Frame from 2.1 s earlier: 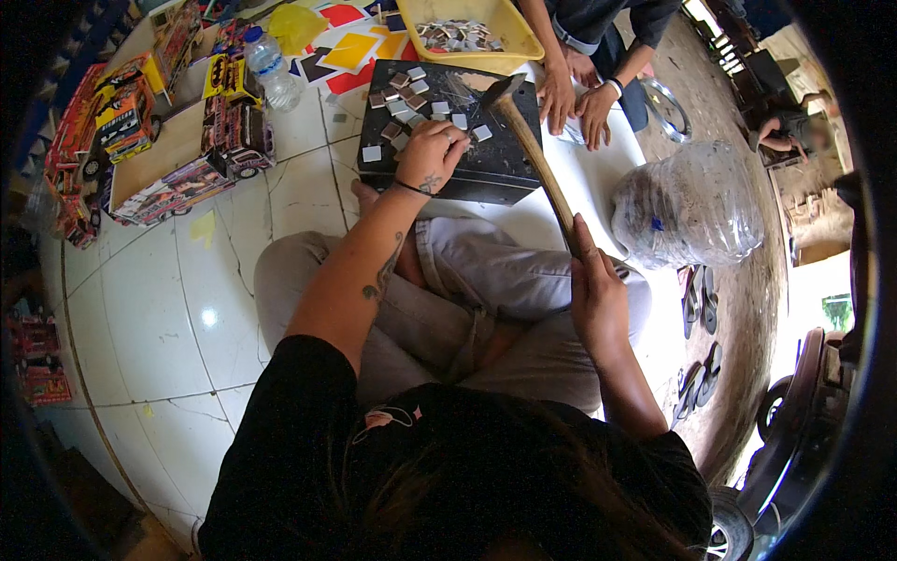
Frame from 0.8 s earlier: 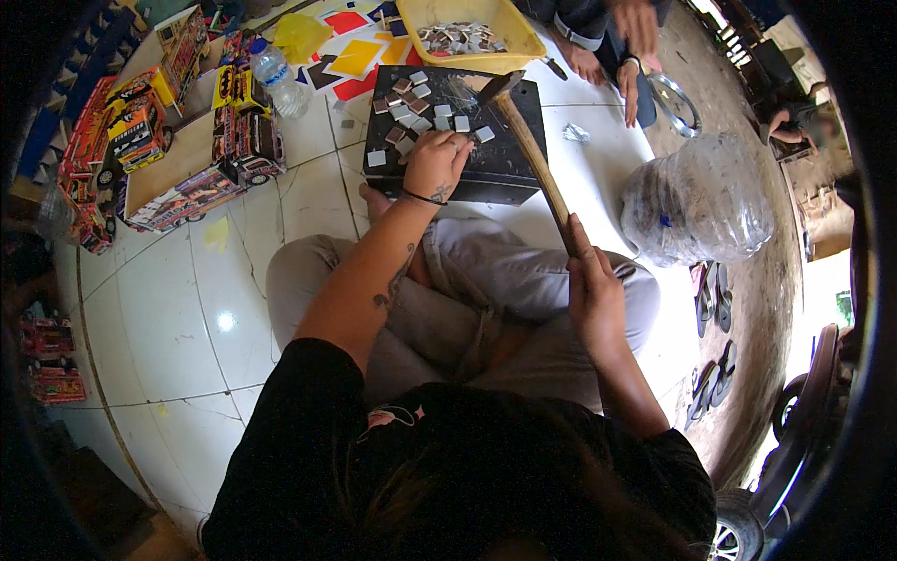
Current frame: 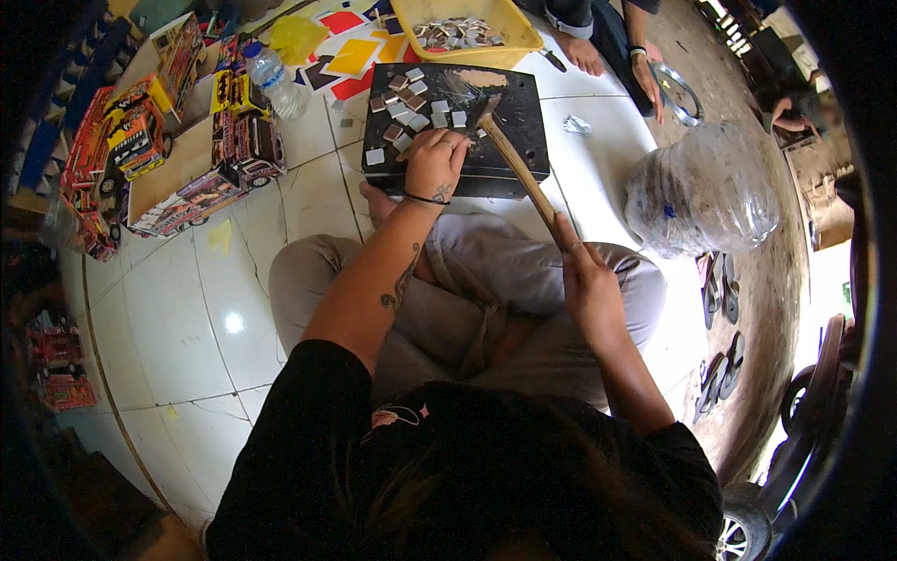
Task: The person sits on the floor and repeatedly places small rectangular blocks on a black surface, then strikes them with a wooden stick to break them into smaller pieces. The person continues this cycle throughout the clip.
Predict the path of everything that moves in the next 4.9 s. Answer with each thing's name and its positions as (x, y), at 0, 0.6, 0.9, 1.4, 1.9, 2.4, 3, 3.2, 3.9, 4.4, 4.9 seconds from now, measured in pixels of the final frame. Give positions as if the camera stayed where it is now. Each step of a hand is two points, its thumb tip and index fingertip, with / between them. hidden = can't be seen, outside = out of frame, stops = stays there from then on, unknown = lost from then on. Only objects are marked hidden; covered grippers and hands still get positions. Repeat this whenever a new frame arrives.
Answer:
wooden-handled hammer: (528, 182) (553, 126) (539, 124) (541, 129) (542, 135) (544, 141) (544, 141) (544, 141) (544, 141) (551, 145) (545, 185)
small square block: (469, 140) (466, 143) (451, 92) hidden hidden hidden hidden hidden hidden hidden hidden
small square block: hidden hidden hidden (389, 127) (395, 131) (467, 148) (466, 152) (465, 152) (464, 150) (467, 148) (467, 141)
thin metal pin: hidden hidden hidden hidden (479, 82) (506, 123) (474, 143) (471, 144) (467, 142) hidden hidden
left hand: (466, 142)/(460, 142) (463, 148)/(456, 137) (452, 88)/(447, 86) (401, 129)/(386, 125) (400, 142)/(387, 126) (464, 155)/(465, 145) (465, 160)/(462, 154) (464, 162)/(462, 154) (467, 157)/(462, 150) (472, 149)/(467, 148) (471, 147)/(464, 148)
right hand: (570, 262)/(566, 214) (575, 180)/(568, 143) (554, 175)/(561, 135) (462, 92)/(468, 87) (480, 75)/(477, 72) (510, 134)/(507, 130) (480, 141)/(484, 141) (476, 142)/(480, 140) (471, 145)/(475, 140) (567, 188)/(575, 152) (588, 282)/(590, 244)

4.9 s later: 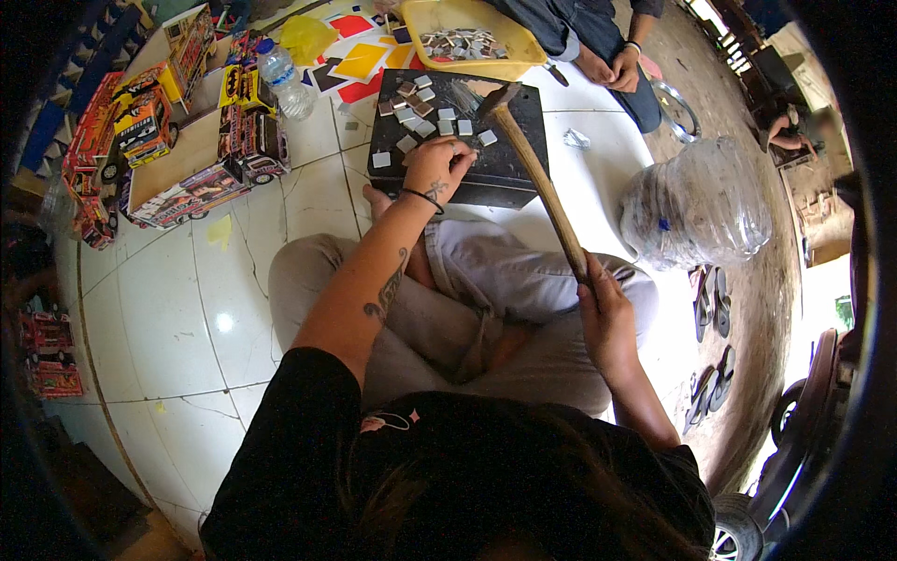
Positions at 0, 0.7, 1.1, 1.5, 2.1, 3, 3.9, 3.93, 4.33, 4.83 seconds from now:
wooden-handled hammer: (547, 194) (555, 194) (547, 168) (537, 176) (537, 176) (537, 176) (532, 192) (534, 185) stops
small square block: (471, 149) (472, 149) (463, 180) (466, 246) (470, 260) (471, 158) (473, 151) stops
thin metal pin: hidden hidden hidden (494, 203) (486, 242) hidden hidden hidden hidden hidden
left hand: (474, 155)/(467, 156) (473, 154)/(468, 152) (471, 166)/(467, 166) (481, 239)/(475, 236) (479, 252)/(485, 271) (471, 163)/(468, 160) (473, 148)/(468, 146) stops
right hand: (585, 289)/(588, 252) (587, 291)/(591, 254) (559, 215)/(565, 184) (503, 216)/(504, 200) (494, 231)/(493, 234) (536, 189)/(559, 163) (560, 258)/(562, 210) (561, 257)/(564, 209) (565, 253)/(570, 207) (566, 251)/(567, 207)

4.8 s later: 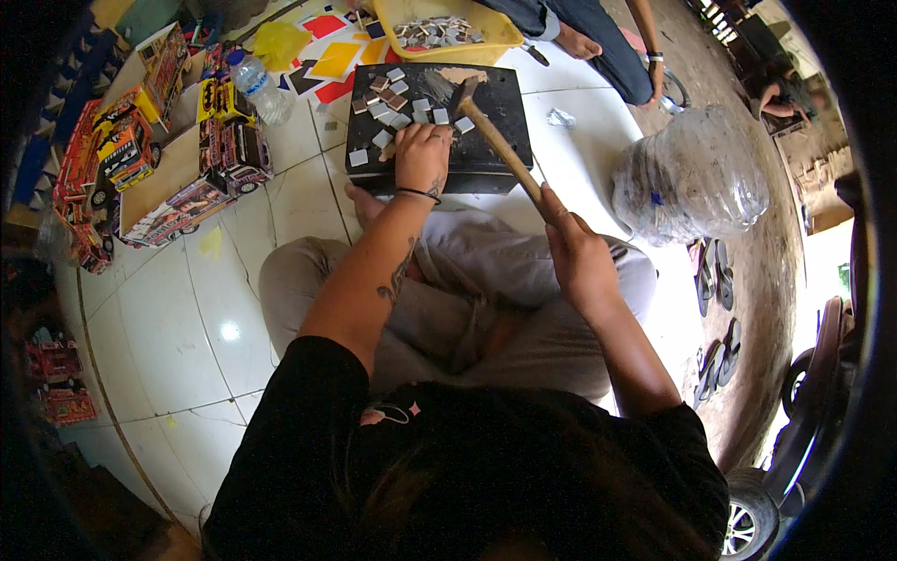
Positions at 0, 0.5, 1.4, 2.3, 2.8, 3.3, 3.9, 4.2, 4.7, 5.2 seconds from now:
wooden-handled hammer: (514, 165) (520, 154) hidden (500, 122) (500, 122) (500, 122) (527, 136) (501, 163) (496, 167) (494, 161)
small square block: hidden hidden (417, 99) (443, 151) (442, 147) (439, 145) (442, 141) stops
left hand: (450, 133)/(445, 133) (452, 134)/(446, 130) (421, 112)/(414, 98) (441, 157)/(440, 145) (440, 155)/(437, 147) (440, 151)/(437, 143) (444, 143)/(442, 141) stops
right hand: (553, 234)/(550, 189) (551, 216)/(551, 169) (440, 90)/(447, 83) (465, 134)/(463, 130) (453, 135)/(455, 132) (445, 136)/(447, 131) (554, 199)/(556, 171) (556, 244)/(552, 203) (548, 247)/(545, 201) (547, 245)/(545, 199)

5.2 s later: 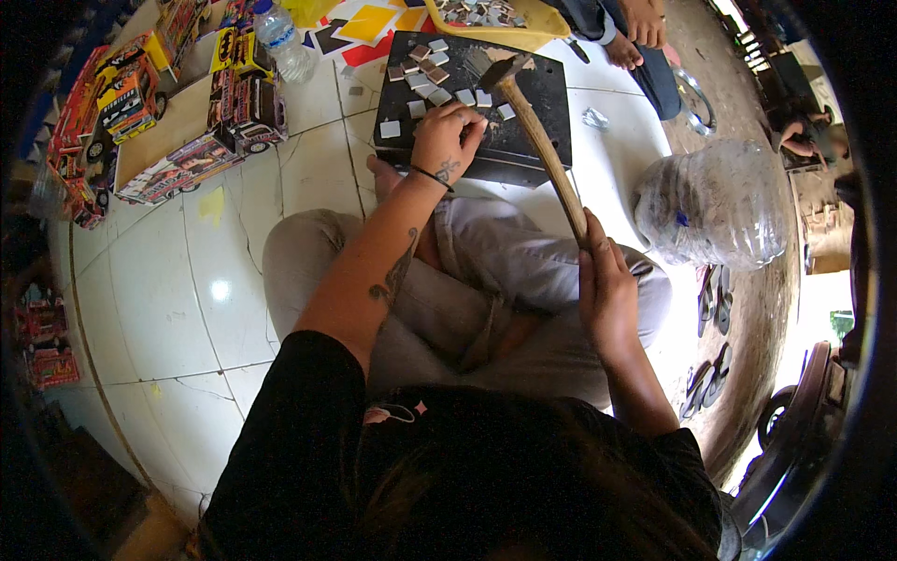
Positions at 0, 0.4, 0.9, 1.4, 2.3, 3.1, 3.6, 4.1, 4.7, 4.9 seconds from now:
wooden-handled hammer: (551, 160) (554, 162) (559, 158) (578, 127) hidden (572, 130) (572, 130) (572, 130) (571, 194) (565, 195)
small square block: (484, 123) (484, 123) (485, 125) (479, 59) hidden hidden hidden hidden hidden hidden
small square block: hidden hidden hidden hidden (447, 94) (480, 130) (479, 130) (488, 125) stops
thin metal pin: hidden hidden hidden hidden (502, 72) (488, 122) (485, 122) hidden hidden hidden
left hand: (482, 126)/(478, 124) (483, 125)/(478, 125) (481, 126)/(477, 126) (476, 43)/(472, 54) (455, 98)/(450, 88) (481, 138)/(478, 129) (480, 136)/(474, 127) (489, 125)/(484, 123) stops
right hand: (582, 254)/(588, 206) (584, 248)/(590, 203) (584, 232)/(590, 196) (572, 167)/(588, 133) (503, 71)/(500, 69) (493, 123)/(498, 121) (490, 122)/(492, 117) (565, 162)/(586, 127) (592, 293)/(603, 249) (589, 293)/(600, 246)

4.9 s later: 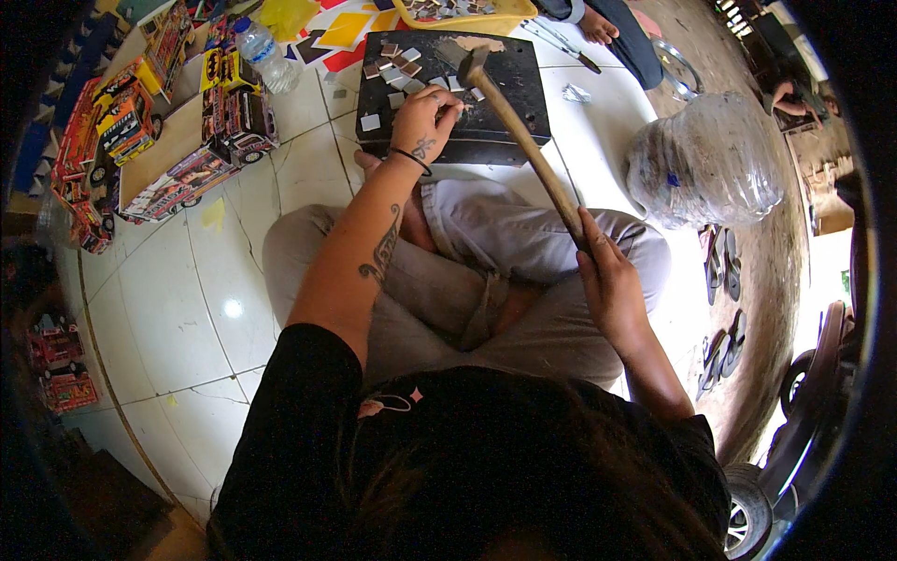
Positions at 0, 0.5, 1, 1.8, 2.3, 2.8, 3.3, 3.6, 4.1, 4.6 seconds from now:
wooden-handled hammer: (535, 157) (542, 147) (544, 140) (568, 113) (557, 106) (547, 99) stops
small square block: (461, 108) (461, 108) (462, 107) (461, 110) (433, 4) hidden hidden hidden hidden hidden
small square block: hidden hidden hidden hidden hidden (419, 51) (456, 113) stops
left hand: (460, 108)/(454, 107) (459, 108)/(453, 108) (461, 110)/(453, 109) (460, 113)/(455, 107) (434, 13)/(425, 8) (421, 59)/(417, 49) (455, 121)/(450, 111) stops
right hand: (580, 256)/(584, 208) (582, 248)/(585, 201) (584, 244)/(588, 195) (589, 176)/(594, 135) (492, 84)/(495, 64) (460, 52)/(472, 51) (485, 96)/(487, 94) (469, 97)/(474, 97) (465, 95)/(469, 93) (463, 94)/(468, 89)

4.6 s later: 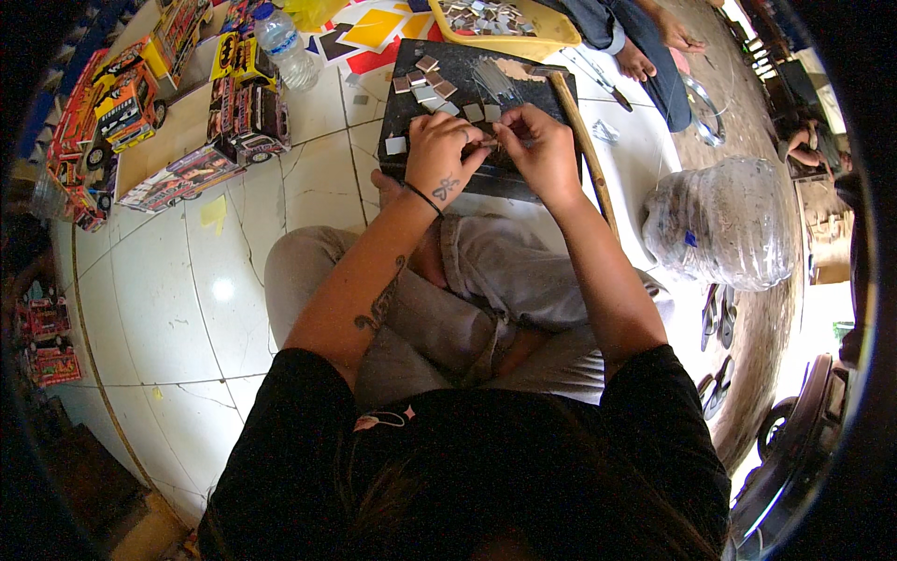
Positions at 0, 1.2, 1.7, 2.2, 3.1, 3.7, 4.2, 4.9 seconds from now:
wooden-handled hammer: (587, 147) (587, 147) (589, 155) (586, 202) (573, 205) (610, 171) (582, 140) (581, 144)
small square block: (486, 142) (488, 137) (493, 140) (488, 138) (486, 138) (485, 138) (483, 12) hidden
left hand: (488, 151)/(477, 142) (490, 146)/(482, 140) (493, 140)/(487, 137) (489, 137)/(485, 134) (490, 139)/(484, 134) (489, 138)/(485, 132) (475, 11)/(467, 8) (470, 136)/(467, 122)
right hand: (499, 126)/(505, 122) (496, 128)/(502, 124) (592, 197)/(612, 165) (609, 296)/(619, 250) (604, 296)/(613, 245) (618, 239)/(629, 198) (565, 173)/(576, 140) (496, 91)/(504, 85)

